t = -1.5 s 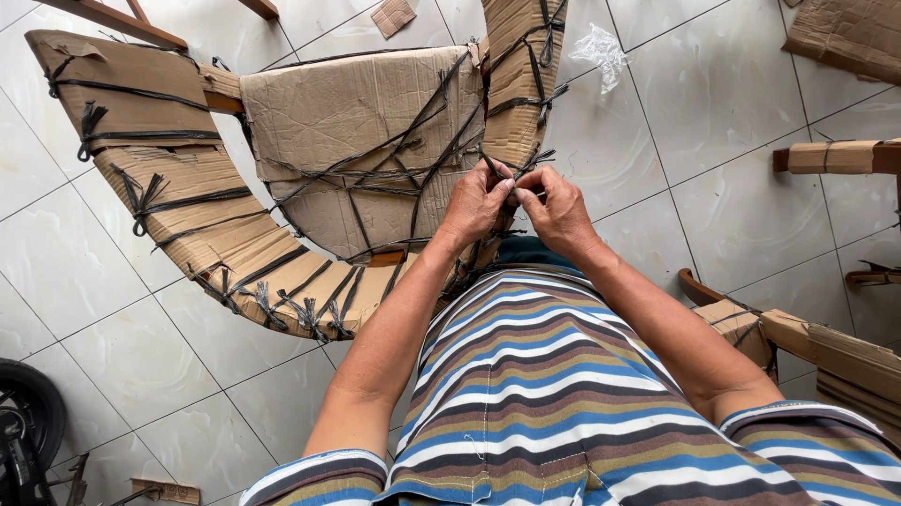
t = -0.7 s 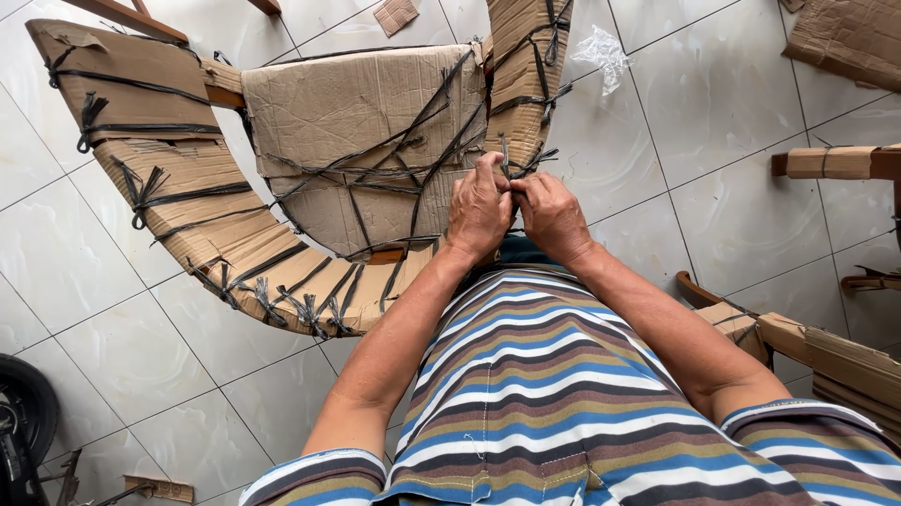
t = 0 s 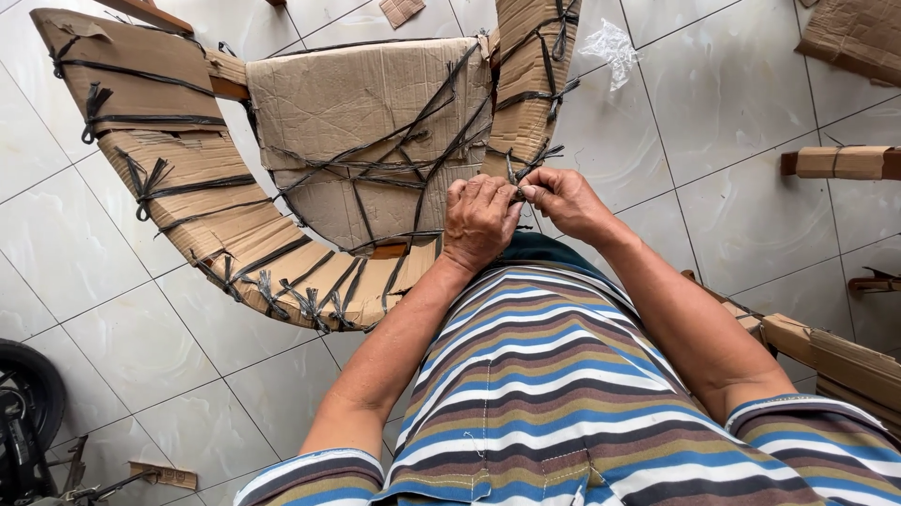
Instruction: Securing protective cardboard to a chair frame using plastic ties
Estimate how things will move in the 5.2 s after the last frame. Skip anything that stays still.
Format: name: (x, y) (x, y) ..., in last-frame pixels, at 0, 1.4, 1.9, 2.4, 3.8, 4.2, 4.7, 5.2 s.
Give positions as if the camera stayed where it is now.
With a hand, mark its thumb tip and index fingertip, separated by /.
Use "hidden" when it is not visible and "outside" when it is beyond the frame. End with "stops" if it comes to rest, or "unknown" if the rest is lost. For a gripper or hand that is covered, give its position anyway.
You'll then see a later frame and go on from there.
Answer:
black plastic tie: hidden hidden hidden (390, 135) (279, 319) (240, 416) (210, 436) (172, 423)
left hand: (520, 202)/(513, 192) (266, 294)/(214, 294) (259, 264)/(214, 265) (252, 271)/(214, 270) (253, 327)/(240, 307) (172, 391)/(183, 383) (31, 476)/(59, 461) (72, 397)/(105, 383)
right hand: (523, 188)/(522, 194) (545, 227)/(545, 219) (488, 216)/(480, 202) (400, 154)/(398, 154) (291, 377)/(271, 363) (318, 410)/(300, 419) (364, 383)/(350, 387) (186, 428)/(172, 428)

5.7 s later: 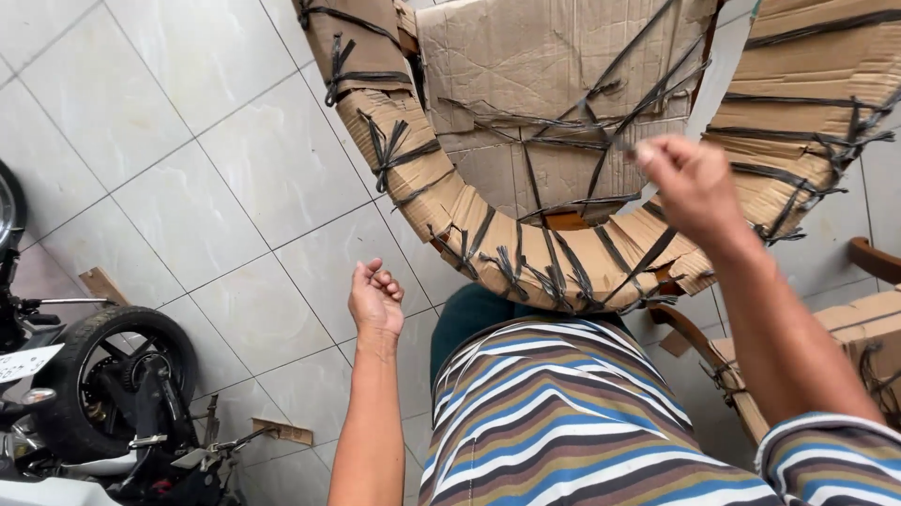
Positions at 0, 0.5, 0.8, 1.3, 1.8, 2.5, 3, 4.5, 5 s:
black plastic tie: (650, 256) (494, 126) (482, 181) (479, 174) (433, 224) (436, 236) (454, 215) (421, 206) (417, 206)
left hand: (362, 265)/(378, 263) (417, 256)/(422, 260) (440, 251)/(446, 255) (480, 209)/(481, 222) (398, 265)/(400, 267) (363, 238)/(375, 256) (359, 230)/(377, 237) (417, 209)/(423, 217) (417, 200)/(425, 213)
right hand: (640, 154)/(630, 165) (515, 148)/(512, 150) (494, 174)/(491, 177) (480, 178)/(481, 184) (524, 162)/(539, 177) (465, 202)/(473, 204) (530, 135)/(528, 150) (432, 196)/(445, 199) (427, 219)/(420, 205)

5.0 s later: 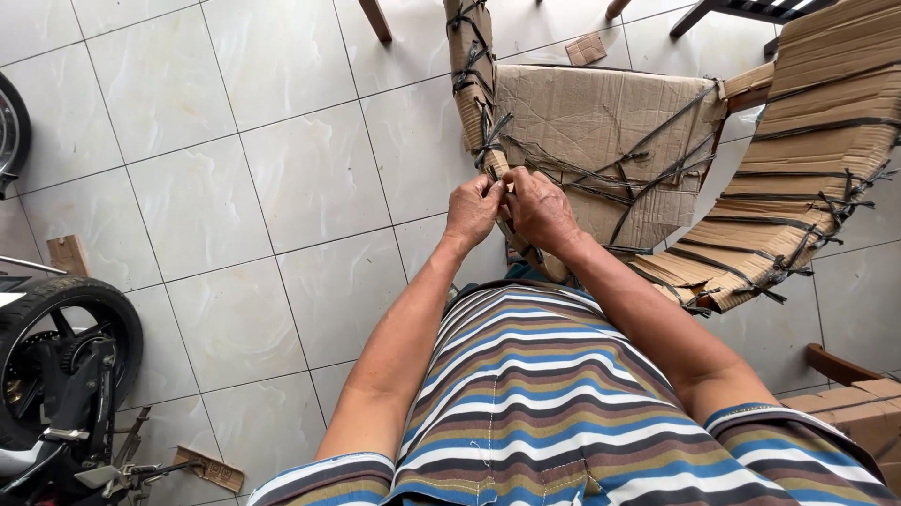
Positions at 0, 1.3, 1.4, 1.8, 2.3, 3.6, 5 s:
black plastic tie: (501, 187) (503, 203) (502, 204) (508, 206) (496, 215) (494, 208) (497, 191)
left hand: (502, 182)/(503, 198) (509, 204)/(508, 220) (506, 203)/(508, 218) (488, 216)/(486, 234) (488, 227)/(487, 243) (492, 214)/(491, 212) (507, 198)/(508, 200)
right hand: (509, 199)/(508, 184) (503, 198)/(499, 201) (501, 197)/(500, 199) (535, 193)/(539, 199) (497, 194)/(506, 192) (495, 194)/(502, 206) (510, 192)/(500, 188)

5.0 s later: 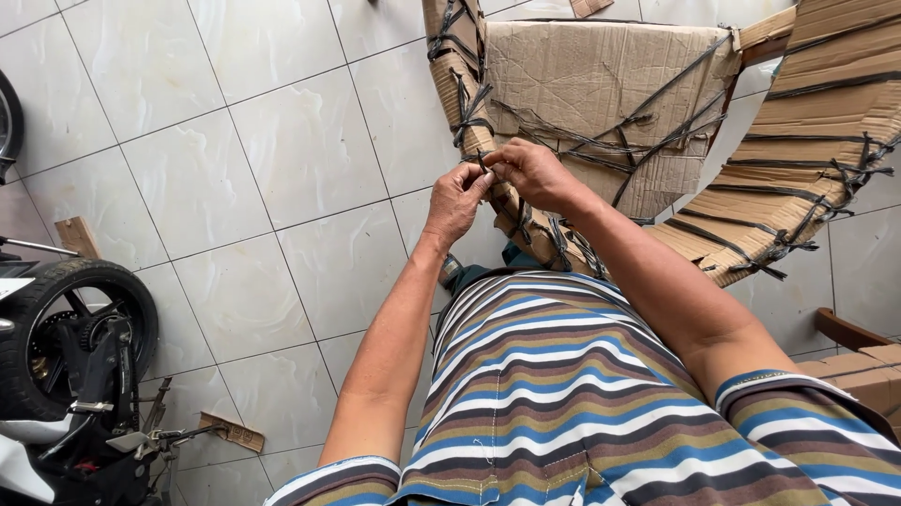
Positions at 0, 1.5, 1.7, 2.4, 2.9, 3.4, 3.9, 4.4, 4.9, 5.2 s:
black plastic tie: (483, 166) (483, 173) (483, 174) (488, 180) (495, 189) (495, 189) (495, 189) (495, 189) (495, 189) hidden
black plastic tie: hidden hidden hidden hidden hidden hidden (598, 157) (625, 170) (605, 104) (576, 143)
left hand: (491, 174)/(492, 176) (479, 183)/(464, 161) (477, 184)/(467, 164) (482, 185)/(480, 184) (473, 194)/(465, 181) (467, 117)/(419, 87) (463, 114)/(419, 87) (463, 111)/(423, 79) (461, 114)/(421, 88) (451, 98)/(416, 97)
right hand: (493, 168)/(483, 164) (491, 180)/(490, 178) (489, 181)/(489, 181) (487, 178)/(488, 179) (525, 167)/(520, 171) (528, 185)/(516, 193) (597, 176)/(599, 165) (644, 166)/(644, 173) (638, 80)/(636, 81) (505, 144)/(502, 145)

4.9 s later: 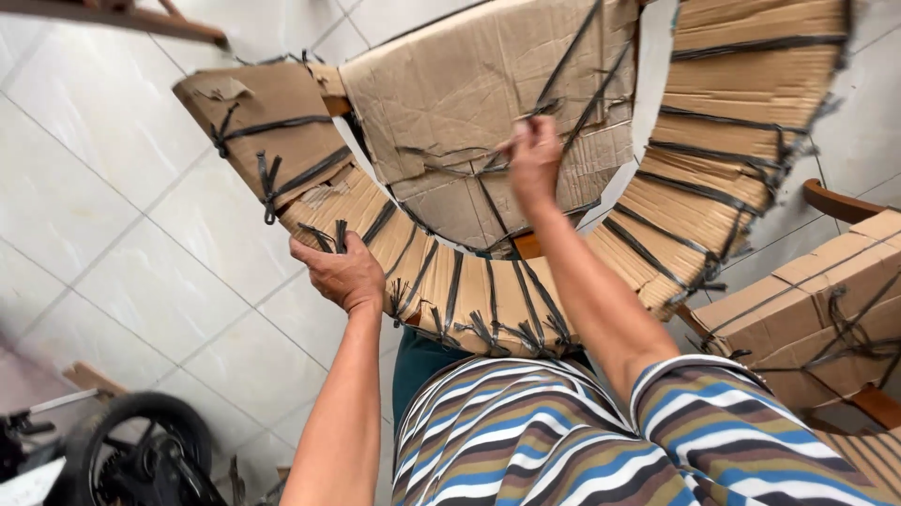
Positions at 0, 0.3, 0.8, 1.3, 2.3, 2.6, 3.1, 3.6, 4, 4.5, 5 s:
black plastic tie: (496, 157) (466, 267) (315, 403) (269, 418) (262, 434) (295, 410) (301, 319) (351, 225) (376, 179) (388, 202) (301, 207)
left hand: (347, 239)/(293, 235) (325, 246)/(295, 242) (272, 366)/(297, 367) (217, 430)/(264, 379) (237, 457)/(250, 439) (283, 407)/(291, 401) (269, 332)/(252, 339) (299, 272)/(299, 275) (300, 225)/(304, 218) (381, 208)/(383, 206) (246, 254)/(255, 262)
right hand: (519, 123)/(519, 121) (390, 311)/(390, 306) (334, 419)/(330, 395) (234, 432)/(255, 443) (269, 435)/(282, 434) (296, 434)/(309, 433) (352, 317)/(358, 318) (528, 124)/(530, 132) (381, 186)/(381, 188) (410, 199)/(412, 208) (382, 168)/(395, 185)

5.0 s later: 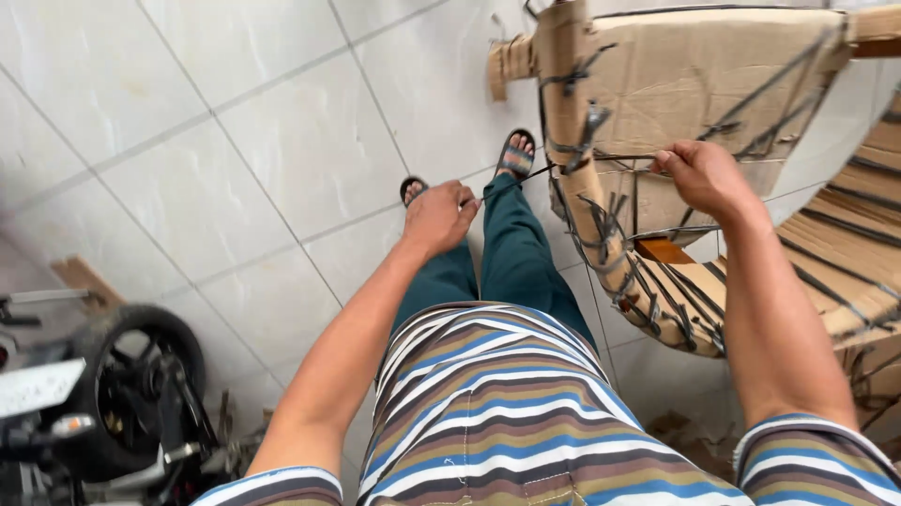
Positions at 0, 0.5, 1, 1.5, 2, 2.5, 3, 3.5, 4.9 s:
black plastic tie: (549, 169) (610, 200) (619, 206) (621, 195) (616, 193) (592, 187) (585, 197) (585, 208) (620, 173)
left hand: (477, 201)/(470, 210) (596, 200)/(598, 213) (619, 206)/(623, 203) (619, 195)/(625, 191) (595, 194)/(593, 196) (593, 173)/(591, 191) (589, 175)/(586, 192) (588, 214)/(574, 203) (618, 184)/(614, 181)
right hand: (661, 153)/(653, 172) (629, 203)/(629, 202) (699, 165)/(670, 159) (635, 180)/(632, 192) (657, 186)/(651, 163) (594, 197)/(600, 174) (594, 215)/(597, 223) (600, 212)/(593, 218) (645, 176)/(643, 190)

